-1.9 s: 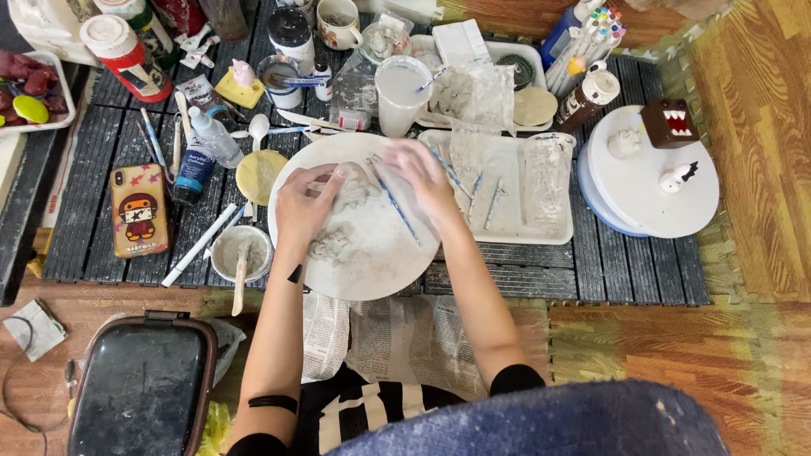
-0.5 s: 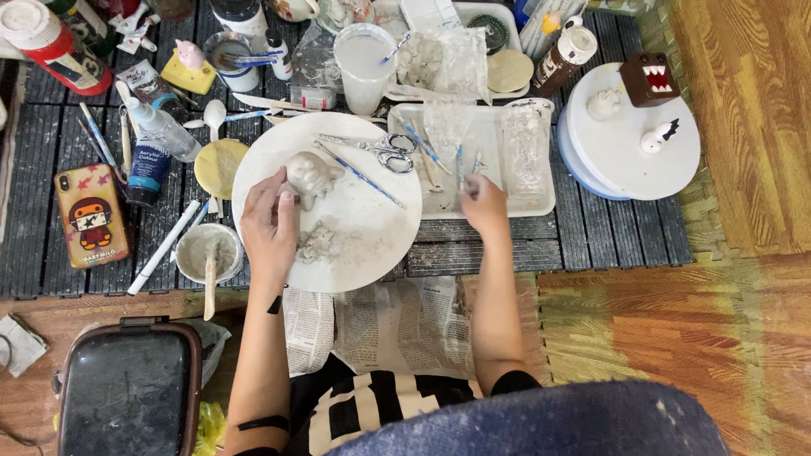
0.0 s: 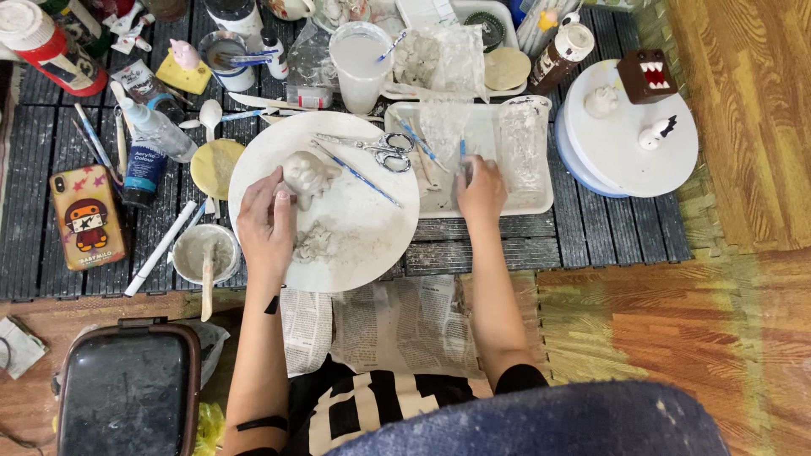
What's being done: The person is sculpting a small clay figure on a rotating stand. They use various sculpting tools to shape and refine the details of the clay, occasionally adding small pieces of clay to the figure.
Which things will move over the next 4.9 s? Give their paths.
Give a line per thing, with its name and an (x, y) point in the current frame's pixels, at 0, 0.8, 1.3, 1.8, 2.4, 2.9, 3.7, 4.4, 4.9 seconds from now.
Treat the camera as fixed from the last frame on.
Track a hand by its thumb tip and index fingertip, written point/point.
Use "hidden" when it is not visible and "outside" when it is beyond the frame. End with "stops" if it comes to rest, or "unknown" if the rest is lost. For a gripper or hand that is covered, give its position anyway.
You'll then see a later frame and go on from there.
blue sculpting tool with white cone tip: (196, 215) (196, 215) (196, 215) (196, 215) (196, 215) (196, 215) (196, 215) (163, 222) (147, 218)
thick white pen-shaped tool: (161, 248) (161, 248) (155, 233) (132, 231) stops
slim gray-white sculpting tool: hidden hidden hidden hidden (170, 175) (164, 192) stops
left hand: (282, 191)/(280, 169) (214, 265)/(203, 241) (146, 232)/(142, 224) (219, 203)/(183, 186) (151, 175)/(138, 181) (130, 200)/(121, 207) (171, 236)/(156, 226) (144, 242)/(126, 245) (144, 260)/(133, 271)
right hand: (455, 169)/(462, 158) (434, 157)/(442, 149) (379, 175)/(376, 172) (362, 195)/(361, 189) (370, 197)/(364, 184) (369, 204)/(368, 188) (370, 223)/(370, 211) (372, 221)/(374, 214) (365, 233)/(368, 227)

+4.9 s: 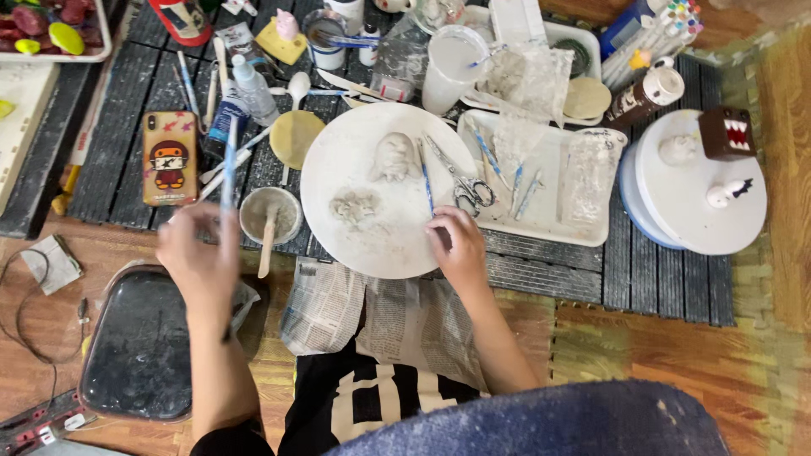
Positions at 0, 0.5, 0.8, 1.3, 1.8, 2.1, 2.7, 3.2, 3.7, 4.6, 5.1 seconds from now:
small gray clay figure: (394, 156) (394, 156) (394, 156) (384, 163) (377, 173) (378, 172) (384, 173) (383, 165) stops
blue sculpting tool with white cone tip: (229, 171) (448, 249) (480, 216) (492, 166) (442, 158) (440, 162) (439, 159) (445, 159) (454, 209) (460, 266) (467, 258)
left hand: (230, 210)/(219, 218) (436, 263)/(426, 253) (415, 195)/(401, 135) (406, 175)/(391, 132) (390, 181)/(383, 152) (388, 182)/(384, 156) (395, 187)/(386, 157) (391, 172)/(386, 169) (395, 227)/(394, 219) (400, 241)/(396, 235) (403, 244)/(397, 241)
right hand: (427, 228)/(433, 223) (435, 221)/(436, 208) (457, 204)/(447, 195) (454, 157)/(457, 155) (410, 160)/(409, 159) (407, 162)/(406, 161) (407, 161)/(405, 160) (412, 164)/(410, 164) (430, 217)/(426, 216) (417, 249)/(425, 247) (425, 252)/(430, 248)

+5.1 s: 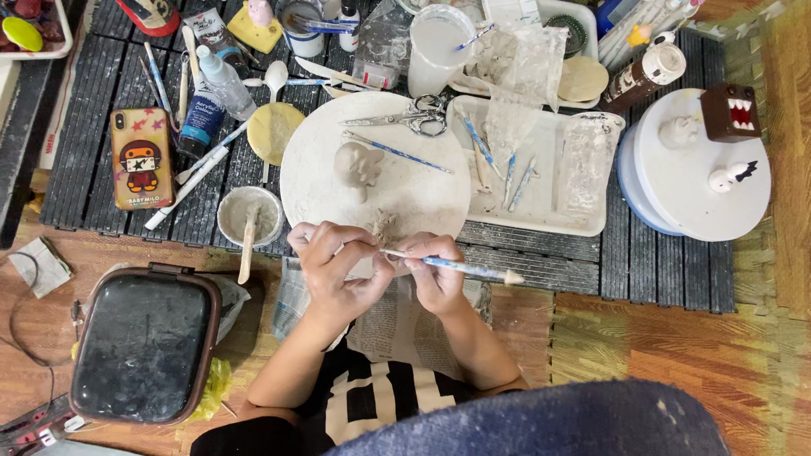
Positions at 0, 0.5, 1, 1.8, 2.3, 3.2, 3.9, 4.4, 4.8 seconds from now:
blue sculpting tool with white cone tip: (452, 265) (447, 244) (452, 193) (422, 149) (418, 151) (421, 146) (420, 152) (421, 157) (427, 155)
left hand: (382, 253)/(374, 252) (369, 271)/(368, 272) (349, 216)/(347, 203) (341, 171)/(348, 142) unknown
right hand: (409, 258)/(414, 253) (418, 251)/(418, 251) (412, 190)/(412, 188) (385, 152)/(383, 150) (381, 157)/(380, 154) (382, 150)/(382, 148) (382, 154)/(383, 151) (382, 157)/(383, 155) (389, 155)/(390, 153)

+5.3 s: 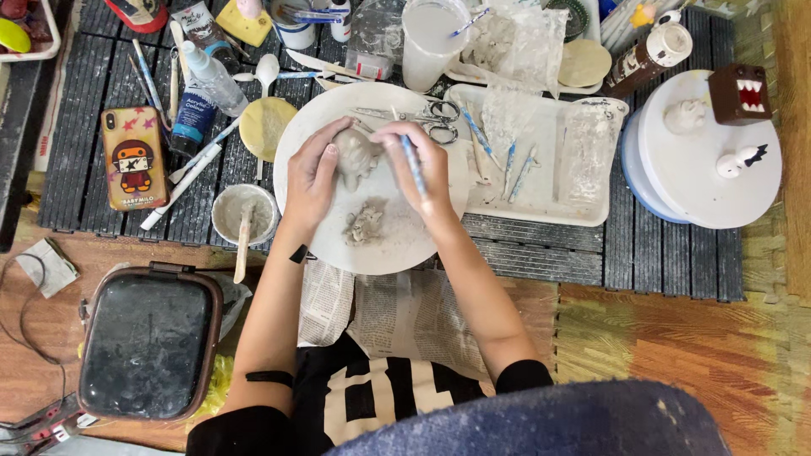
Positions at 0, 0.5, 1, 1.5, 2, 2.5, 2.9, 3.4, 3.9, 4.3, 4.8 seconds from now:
blue sculpting tool with white cone tip: (412, 162) (396, 173) (411, 171) (371, 170) (429, 170) (438, 257) (430, 262) (436, 264) (436, 271) (451, 264) (455, 265)
left hand: (333, 146)/(345, 122) (332, 151)/(345, 124) (335, 155)/(345, 125) (328, 162)/(336, 133) (329, 152)/(339, 124) (391, 263)/(395, 240) (375, 269)/(378, 259) (337, 243)/(335, 241) (348, 235)/(340, 233) (374, 260)/(373, 251) (396, 261)/(392, 255)
right hand: (387, 139)/(382, 134) (373, 153)/(369, 143) (378, 157)/(388, 145) (348, 150)/(364, 140) (406, 162)/(419, 150) (406, 254)/(422, 241) (396, 256)/(410, 247) (434, 243)/(411, 231) (417, 250)/(407, 251) (425, 245)/(417, 251) (422, 248)/(417, 261)

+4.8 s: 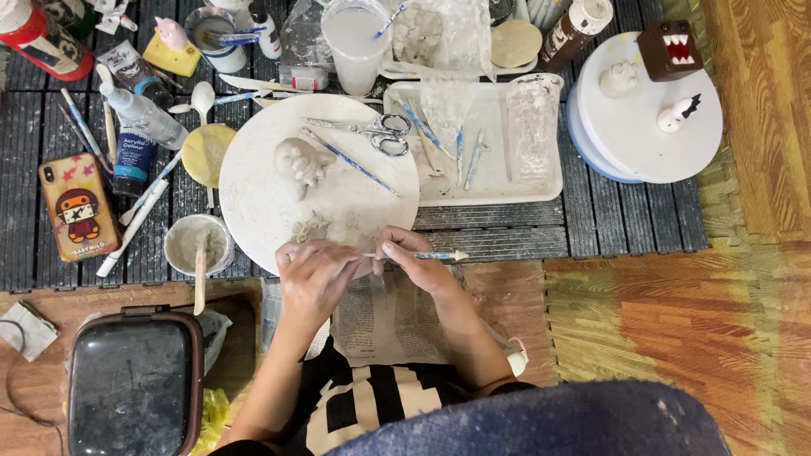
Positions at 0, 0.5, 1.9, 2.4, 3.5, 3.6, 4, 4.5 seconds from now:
blue sculpting tool with white cone tip: (416, 255) (468, 157) (467, 169) (494, 162) (482, 155) stops
clay-smeared blue pointed sculpting tool: (474, 161) (474, 161) (474, 161) hidden (396, 241) (397, 244) (409, 242) (405, 238)
left hand: (359, 260)/(352, 254) (328, 250)/(324, 251) (323, 252)/(310, 240) (323, 254)/(306, 240) (370, 246)/(369, 236) (368, 250)/(365, 242) (312, 243)/(310, 240) (328, 254)/(319, 239)
right hand: (385, 244)/(383, 258) (446, 143)/(447, 141) (480, 141)/(468, 136) (495, 165)/(530, 130) (402, 250)/(395, 236) (400, 251)/(392, 238) (411, 249)/(404, 235) (404, 244)/(401, 235)

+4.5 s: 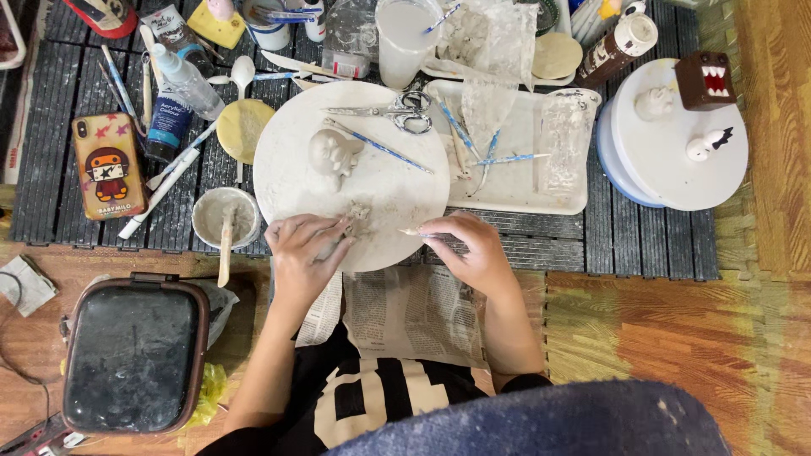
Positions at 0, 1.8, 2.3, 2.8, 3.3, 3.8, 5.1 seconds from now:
clay-smeared blue pointed sculpting tool: (431, 234) (393, 141) (391, 140) (396, 139) (396, 140) (392, 143) (391, 167)
left hand: (349, 243)/(343, 227) (336, 170)/(323, 128) stops
right hand: (427, 241)/(427, 231) (362, 143)/(364, 143) (361, 142)/(362, 142) (365, 138)/(366, 139) (366, 139)/(367, 138) (361, 143)/(364, 141) (362, 147)/(356, 134)

